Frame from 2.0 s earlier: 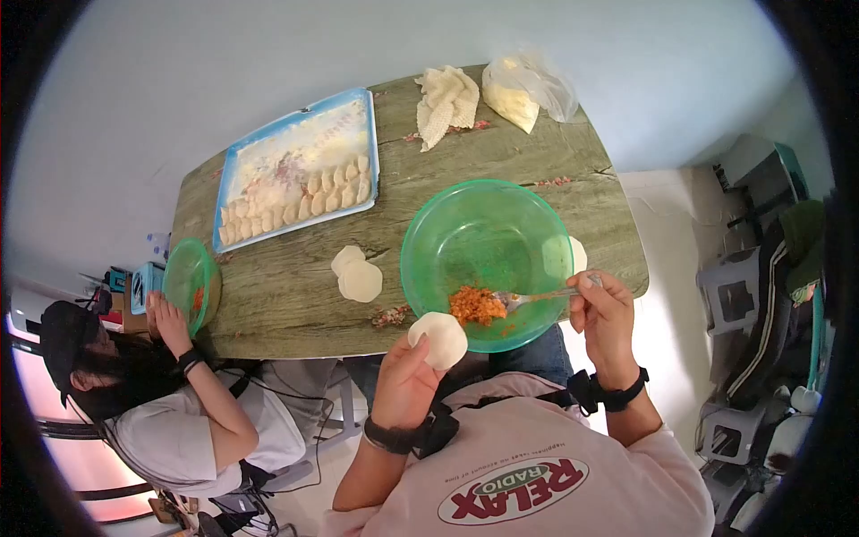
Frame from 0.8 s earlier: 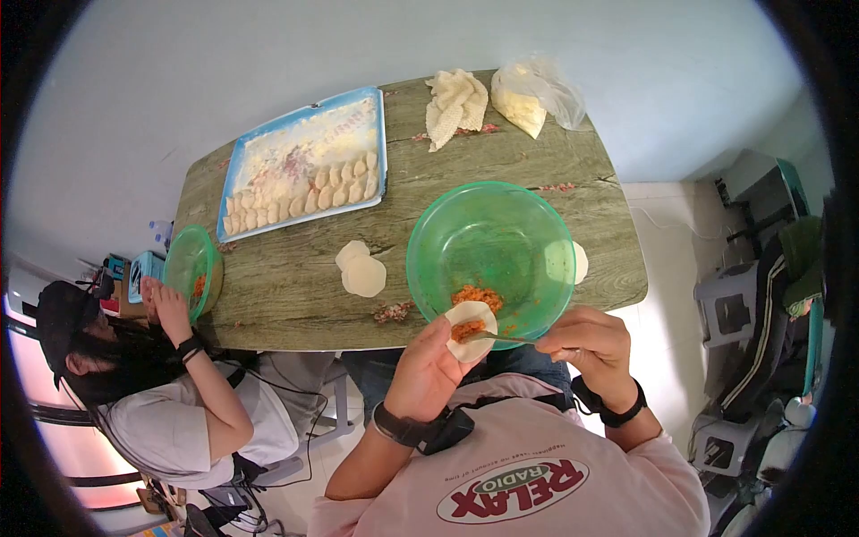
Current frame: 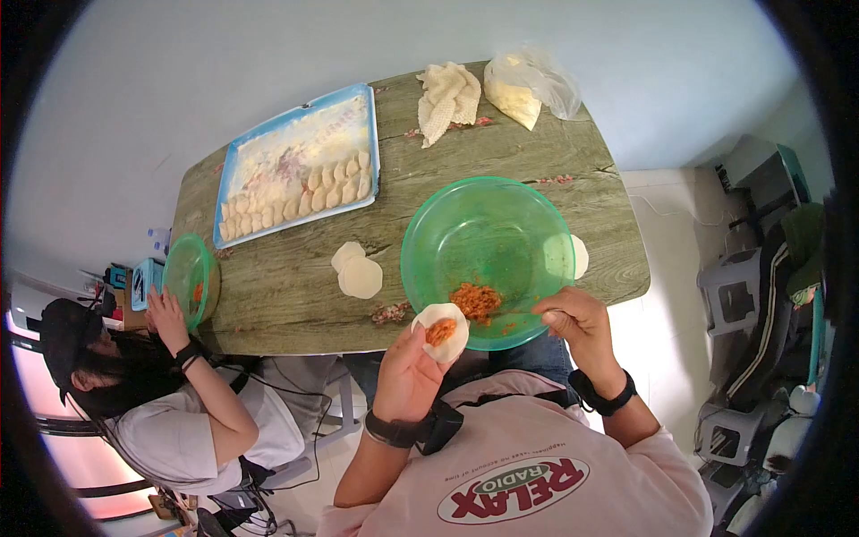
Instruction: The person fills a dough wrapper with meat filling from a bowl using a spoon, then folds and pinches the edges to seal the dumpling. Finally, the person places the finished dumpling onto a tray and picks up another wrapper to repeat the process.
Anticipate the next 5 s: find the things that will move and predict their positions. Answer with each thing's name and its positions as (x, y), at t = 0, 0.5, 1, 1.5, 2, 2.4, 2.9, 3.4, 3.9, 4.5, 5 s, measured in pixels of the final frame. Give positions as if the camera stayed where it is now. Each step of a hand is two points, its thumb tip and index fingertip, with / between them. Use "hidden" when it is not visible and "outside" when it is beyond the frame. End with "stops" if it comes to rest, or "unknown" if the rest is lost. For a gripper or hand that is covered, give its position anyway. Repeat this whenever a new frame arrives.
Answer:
round dough wrapper: (440, 332) (441, 333) (449, 332) (460, 333) (460, 335) (454, 336) (446, 336) stops
metal spoon: (517, 313) (521, 314) (528, 303) (501, 336) (504, 336) (502, 339) (541, 324) (531, 326) (527, 311) (564, 300) (552, 301)
left hand: (417, 327)/(440, 310) (418, 327)/(439, 310) (423, 326)/(446, 307) (432, 324)/(461, 306) (433, 326)/(460, 306) unknown
right hand: (544, 314)/(537, 311) (552, 303)/(542, 310) (590, 294)/(570, 296) (542, 364)/(536, 350) (548, 361)/(538, 349) (545, 367)/(535, 353) (575, 341)/(569, 328) (562, 320)/(555, 315) (547, 317)/(548, 313) (576, 295)/(580, 294) (571, 295)/(573, 297)

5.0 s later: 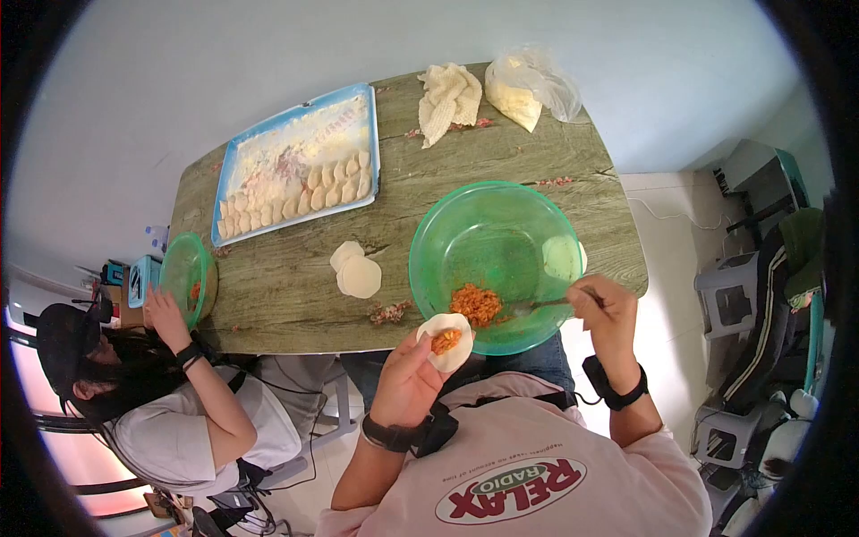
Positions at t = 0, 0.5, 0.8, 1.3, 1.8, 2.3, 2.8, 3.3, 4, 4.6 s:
round dough wrapper: (446, 341) (443, 342) (452, 346) (464, 347) (470, 349) (470, 348) (471, 348) (477, 352) (478, 347) (471, 348)
metal spoon: (552, 302) (547, 288) (553, 264) (538, 294) (558, 292) (534, 229) (543, 261) (535, 226) (558, 266) (531, 269)
left hand: (422, 334)/(447, 319) (422, 336)/(442, 318) (433, 340)/(452, 321) (445, 340)/(467, 324) (453, 340)/(474, 325) (452, 342)/(475, 327) (452, 341)/(475, 329) (461, 344)/(481, 330) (462, 338)/(483, 325) (455, 343)/(476, 327)
right hand: (570, 296)/(573, 298) (571, 270)/(571, 279) (566, 257)/(569, 259) (556, 291)/(557, 291) (574, 298)/(575, 296) (558, 240)/(557, 232) (558, 251)/(557, 243) (556, 230)/(553, 222) (568, 272)/(569, 272) (547, 278)/(549, 277)

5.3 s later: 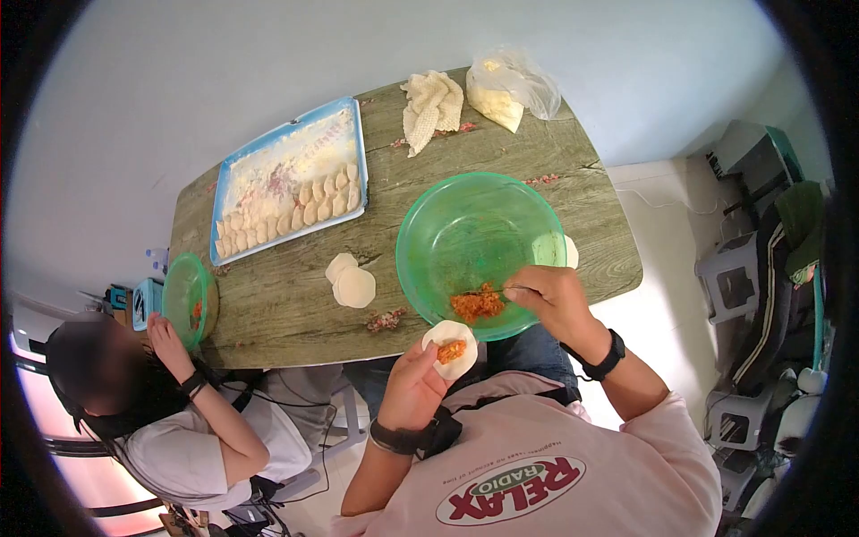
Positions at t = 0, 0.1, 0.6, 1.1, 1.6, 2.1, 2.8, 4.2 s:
round dough wrapper: (450, 350) (446, 348) (445, 347) (428, 338) (428, 342) (436, 340) hidden hidden
metal spoon: (499, 291) (499, 292) (492, 318) (480, 331) (499, 313) (524, 294) (510, 306) (496, 342)
left hand: (431, 344)/(451, 327) (427, 343)/(447, 326) (429, 345)/(446, 325) (418, 348)/(435, 319) stops
right hand: (514, 290)/(516, 285) (520, 292)/(522, 287) (508, 337)/(508, 324) (491, 384)/(489, 334) (512, 321)/(509, 311) (545, 291)/(543, 287) (526, 308)/(524, 303) (530, 371)/(521, 352)

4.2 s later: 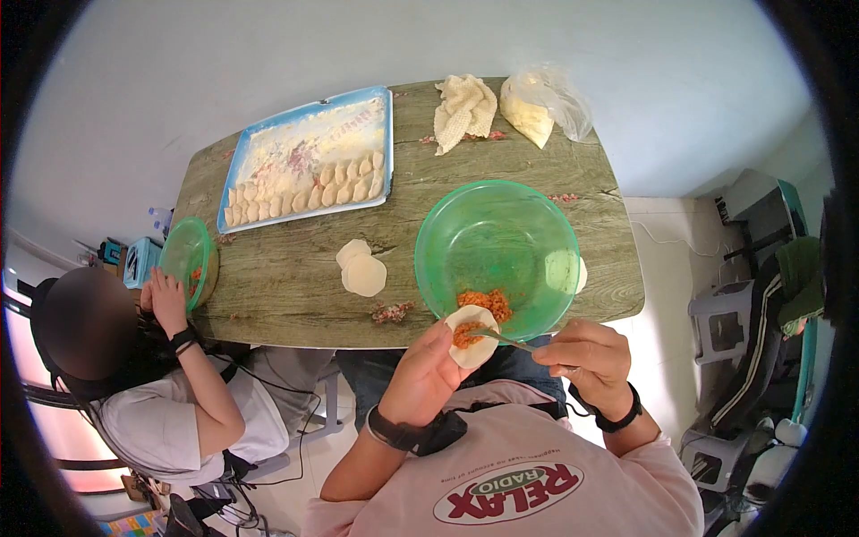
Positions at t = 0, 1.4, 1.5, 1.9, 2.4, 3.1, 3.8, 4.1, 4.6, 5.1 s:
round dough wrapper: hidden (454, 338) (452, 339) (453, 334) (463, 341) (477, 340) (481, 349) stops
metal spoon: (515, 344) (497, 339) (502, 318) stops
right hand: (544, 375)/(540, 355) (495, 382)/(493, 344) (499, 377)/(497, 341) (515, 346)/(514, 325) (520, 335)/(519, 320) (506, 357)/(506, 329) (511, 345)/(516, 338) stops

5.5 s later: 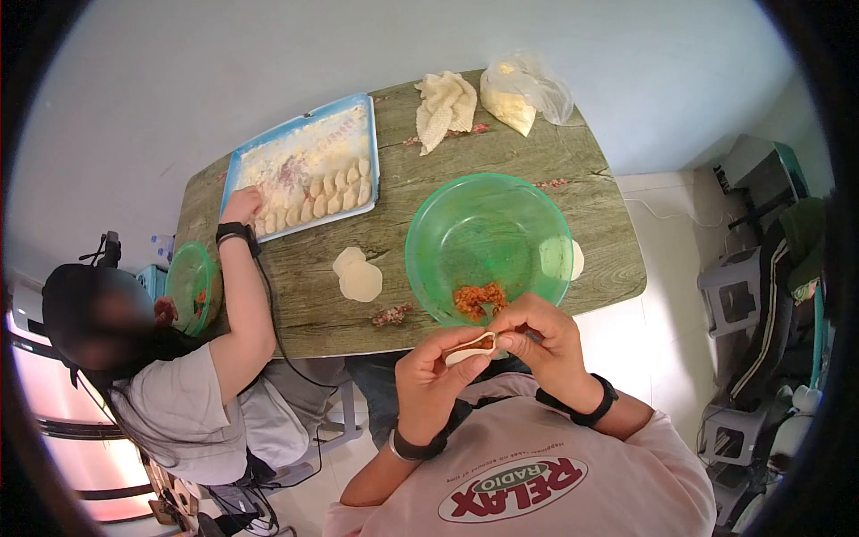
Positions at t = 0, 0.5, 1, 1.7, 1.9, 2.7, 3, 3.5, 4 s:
left hand: (483, 361)/(475, 330) (483, 356)/(474, 327) (485, 360)/(477, 328) (484, 356)/(472, 321) (487, 358)/(474, 321) (486, 355)/(469, 312) (483, 356)/(474, 327) (475, 354)/(465, 325) (460, 351)/(454, 333)

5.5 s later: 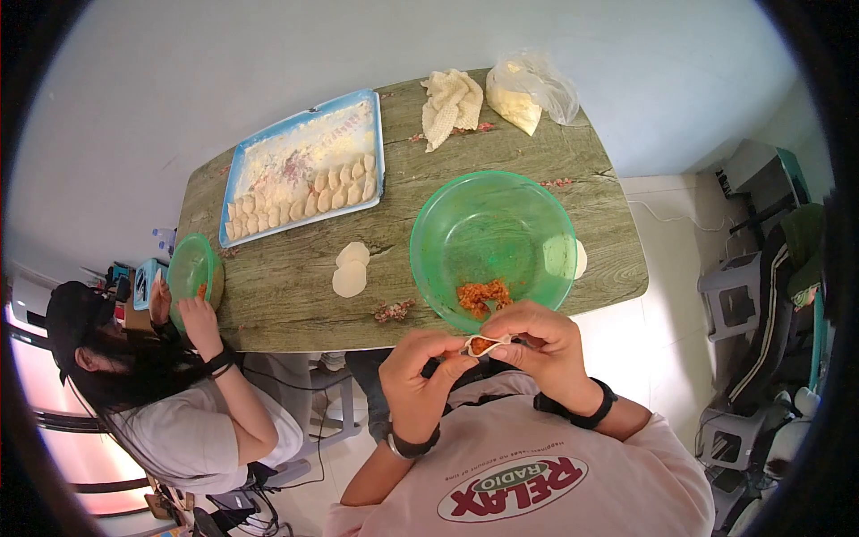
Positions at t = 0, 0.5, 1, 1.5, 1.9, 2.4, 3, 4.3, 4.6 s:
round dough wrapper: (485, 345) (486, 348) (487, 354) (483, 360) (480, 361) (482, 360) (479, 361) (481, 368) (476, 350)
left hand: (470, 357)/(458, 344) (475, 358)/(462, 346) (468, 360)/(457, 353) (461, 363)/(452, 357) (460, 369)/(451, 363) (459, 364)/(449, 357) (461, 363)/(450, 356) (467, 370)/(459, 363) (460, 370)/(440, 328)
right hand: (494, 352)/(489, 332) (492, 355)/(491, 336) (493, 363)/(490, 343) (485, 370)/(481, 348) (475, 378)/(471, 345) (473, 374)/(469, 341) (473, 378)/(466, 338) (473, 383)/(461, 345) (482, 358)/(474, 324)

